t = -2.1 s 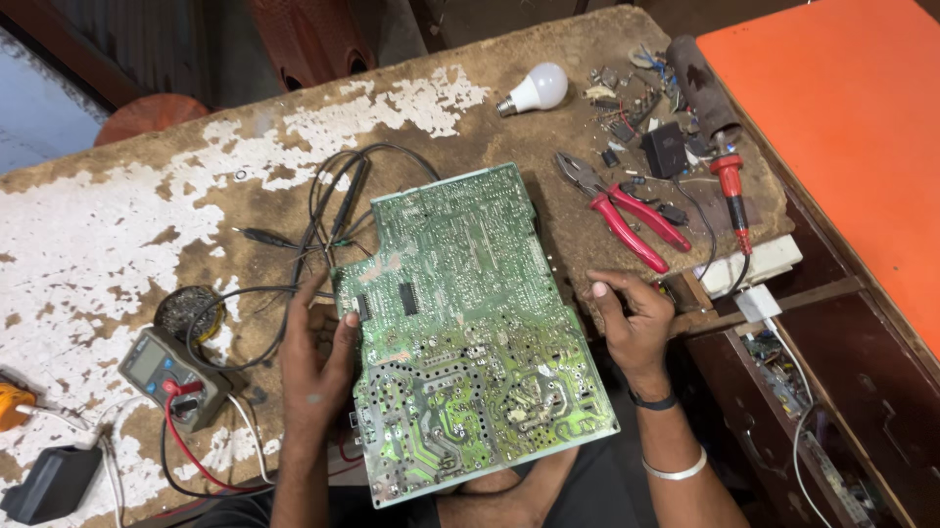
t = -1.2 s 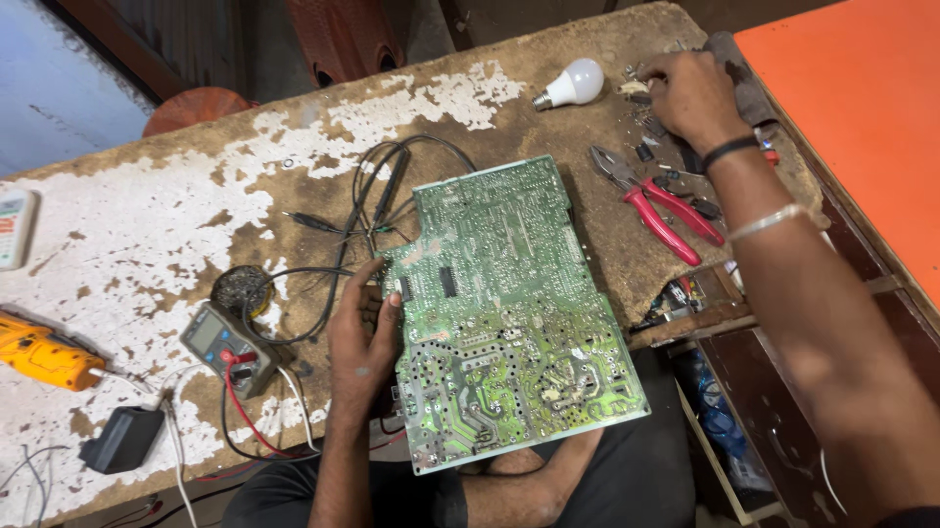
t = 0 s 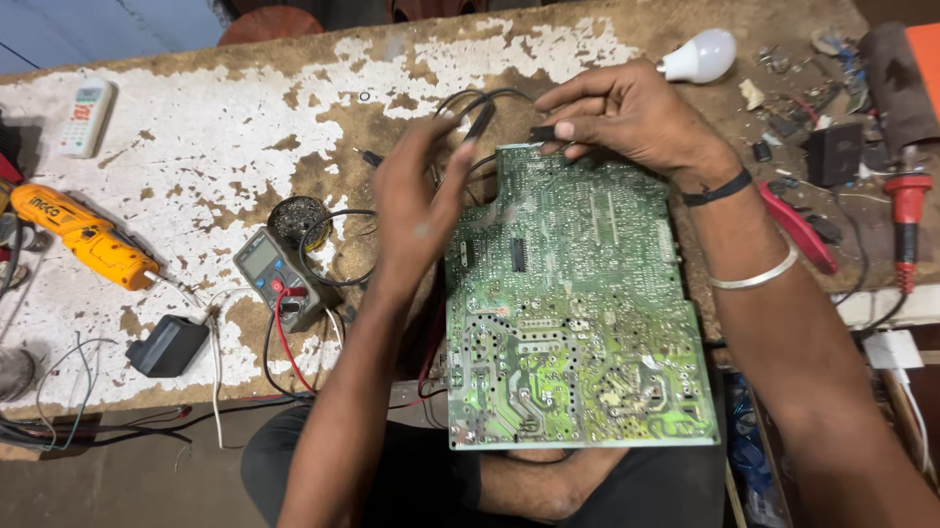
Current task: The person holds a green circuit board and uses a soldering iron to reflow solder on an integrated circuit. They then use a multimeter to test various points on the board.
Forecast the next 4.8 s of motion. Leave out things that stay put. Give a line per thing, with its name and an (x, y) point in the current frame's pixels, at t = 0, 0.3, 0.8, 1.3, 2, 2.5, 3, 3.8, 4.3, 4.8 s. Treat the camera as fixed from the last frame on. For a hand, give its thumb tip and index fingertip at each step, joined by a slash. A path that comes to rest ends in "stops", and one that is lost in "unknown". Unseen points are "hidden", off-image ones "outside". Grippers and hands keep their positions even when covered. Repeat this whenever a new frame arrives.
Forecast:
black integrated circuit chip: (545, 133) (547, 129) (545, 139) (545, 148) (551, 149) (554, 143) (547, 152) (546, 166) (570, 116) (569, 117)
left hand: (469, 150)/(459, 124) (542, 137)/(543, 125) (536, 146)/(539, 128) (545, 162)/(541, 152) (545, 164)/(540, 156) (547, 166)/(546, 134) (529, 157)/(532, 145) (532, 169)/(533, 168) (521, 170)/(531, 145) (522, 171)/(527, 152)
right hand: (559, 127)/(540, 100) (546, 119)/(540, 104) (553, 145)/(539, 113) (539, 147)/(522, 99) (540, 154)/(525, 113) (546, 136)/(540, 116) (546, 143)/(548, 129) (544, 161)/(546, 144) (567, 104)/(572, 91) (565, 103)/(570, 87)

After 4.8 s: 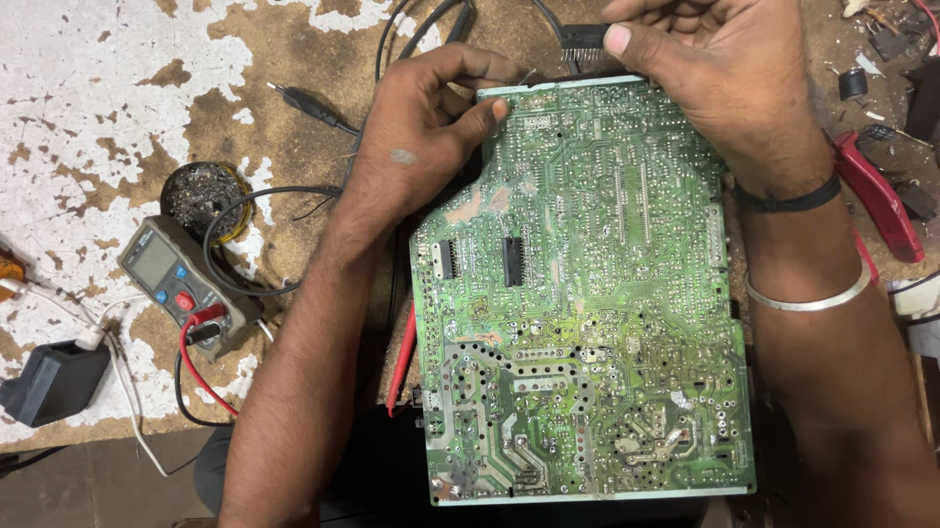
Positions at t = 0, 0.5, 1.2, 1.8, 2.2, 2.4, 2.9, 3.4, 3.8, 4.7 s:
black integrated circuit chip: (585, 38) (575, 49) (551, 123) (551, 139) (550, 114) (547, 117) (572, 131) (641, 232) (630, 275) hidden
left hand: (506, 106)/(512, 75) (519, 159)/(506, 76) (538, 160)/(520, 132) (531, 131)/(510, 130) (527, 133)/(521, 103) (534, 130)/(525, 108) (569, 142)/(565, 70) (642, 243)/(617, 218) (622, 270)/(606, 282) (115, 138)/(93, 121)
right hand: (580, 12)/outside (572, 20)/outside (564, 117)/(564, 89) (565, 161)/(536, 111) (560, 151)/(547, 77) (554, 151)/(551, 86) (578, 156)/(580, 94) (711, 241)/(714, 203) (742, 220)/(743, 204) (764, 197)/(771, 188)

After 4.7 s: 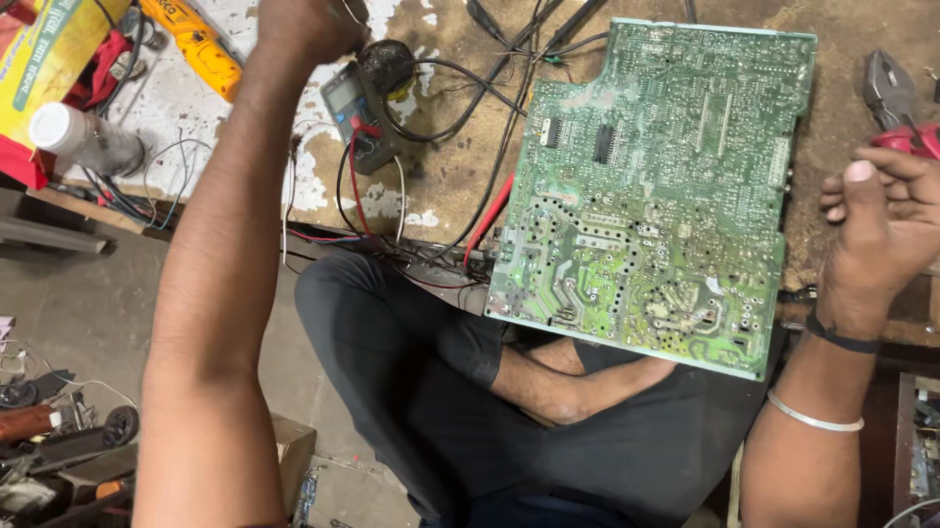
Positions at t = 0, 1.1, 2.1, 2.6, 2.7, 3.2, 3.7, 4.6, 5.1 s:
black integrated circuit chip: hidden hidden hidden hidden hidden (588, 47) (744, 201) (733, 203) (737, 202)
left hand: (356, 29)/(349, 14) (384, 26)/(390, 22) (398, 39)/(398, 30) unknown
right hand: (852, 164)/(859, 160) (830, 160)/(830, 160) (858, 167)/(863, 166) (857, 170)/(858, 168) (860, 171)/(861, 168) (870, 175)/(869, 173) (865, 181)/(859, 182) (880, 197)/(873, 200) outside

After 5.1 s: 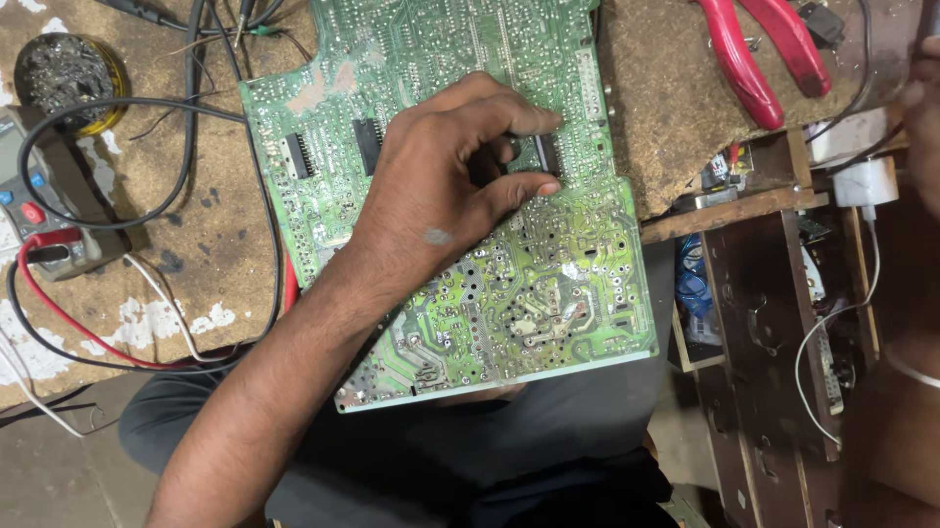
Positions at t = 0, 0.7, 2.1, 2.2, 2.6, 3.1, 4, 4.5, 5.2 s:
red-handled soldering iron: hidden hidden (769, 224) (767, 229) (793, 239) (758, 233) (753, 229) (755, 222) (768, 205)
right hand: (879, 120)/(882, 99) (915, 180)/(890, 159) (835, 277)/(794, 246) (818, 287)/(779, 257) (845, 307)/(805, 279) (822, 289)/(808, 238) (805, 284)/(785, 241) (811, 282)/(793, 244) (828, 251)/(805, 207)

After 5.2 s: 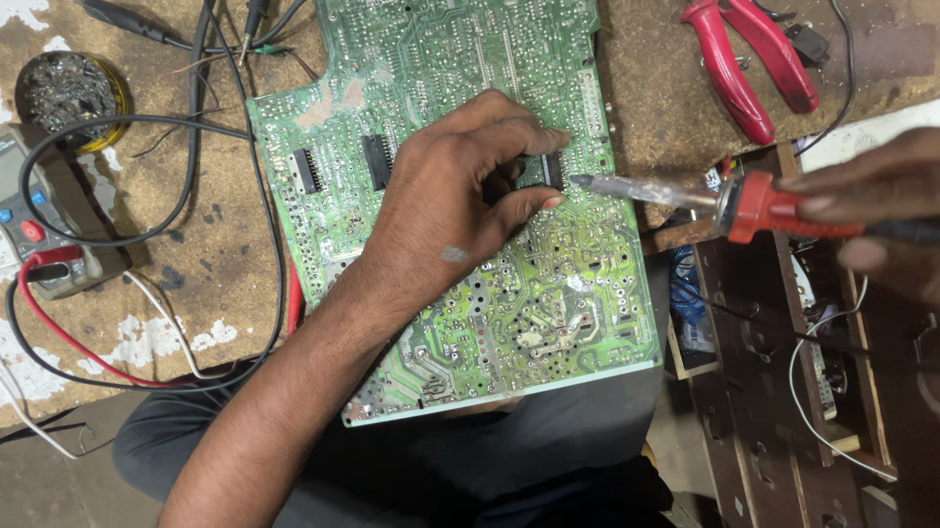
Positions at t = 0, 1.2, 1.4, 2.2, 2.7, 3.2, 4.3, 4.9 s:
black integrated circuit chip: (552, 172) (550, 135) (559, 139) (545, 163) (544, 166) (543, 170) stops
red-handled soldering iron: (775, 210) (812, 200) (805, 207) (769, 188) (771, 176) (771, 176) (785, 199) (770, 200)
left hand: (560, 207)/(561, 147) (552, 180)/(561, 86) (557, 179)/(562, 79) (550, 204)/(545, 140) (548, 203)/(540, 143) stops
right hand: (831, 248)/(807, 206) (859, 246)/(841, 200) (863, 258)/(842, 214) (821, 209)/(790, 175) (804, 167)/(767, 158) (816, 182)/(764, 156) (818, 234)/(778, 180) (820, 231)/(786, 190)

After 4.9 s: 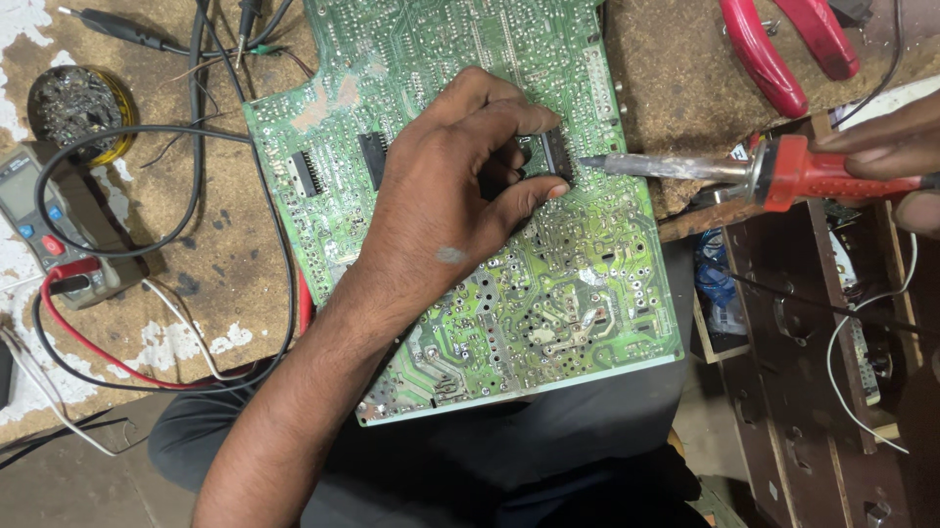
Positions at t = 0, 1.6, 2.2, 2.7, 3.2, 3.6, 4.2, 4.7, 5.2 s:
red-handled soldering iron: (811, 175) (796, 208) (843, 205) (828, 210) (830, 214) (786, 206) (780, 192) (796, 197) (787, 194)
right hand: (866, 206)/(829, 163) (851, 261)/(829, 234) (889, 265)/(863, 211) (893, 263)/(874, 234) (892, 265)/(876, 240) (862, 251)/(835, 224) (846, 246)/(809, 221) (865, 247)/(837, 218) (854, 236)/(819, 212)

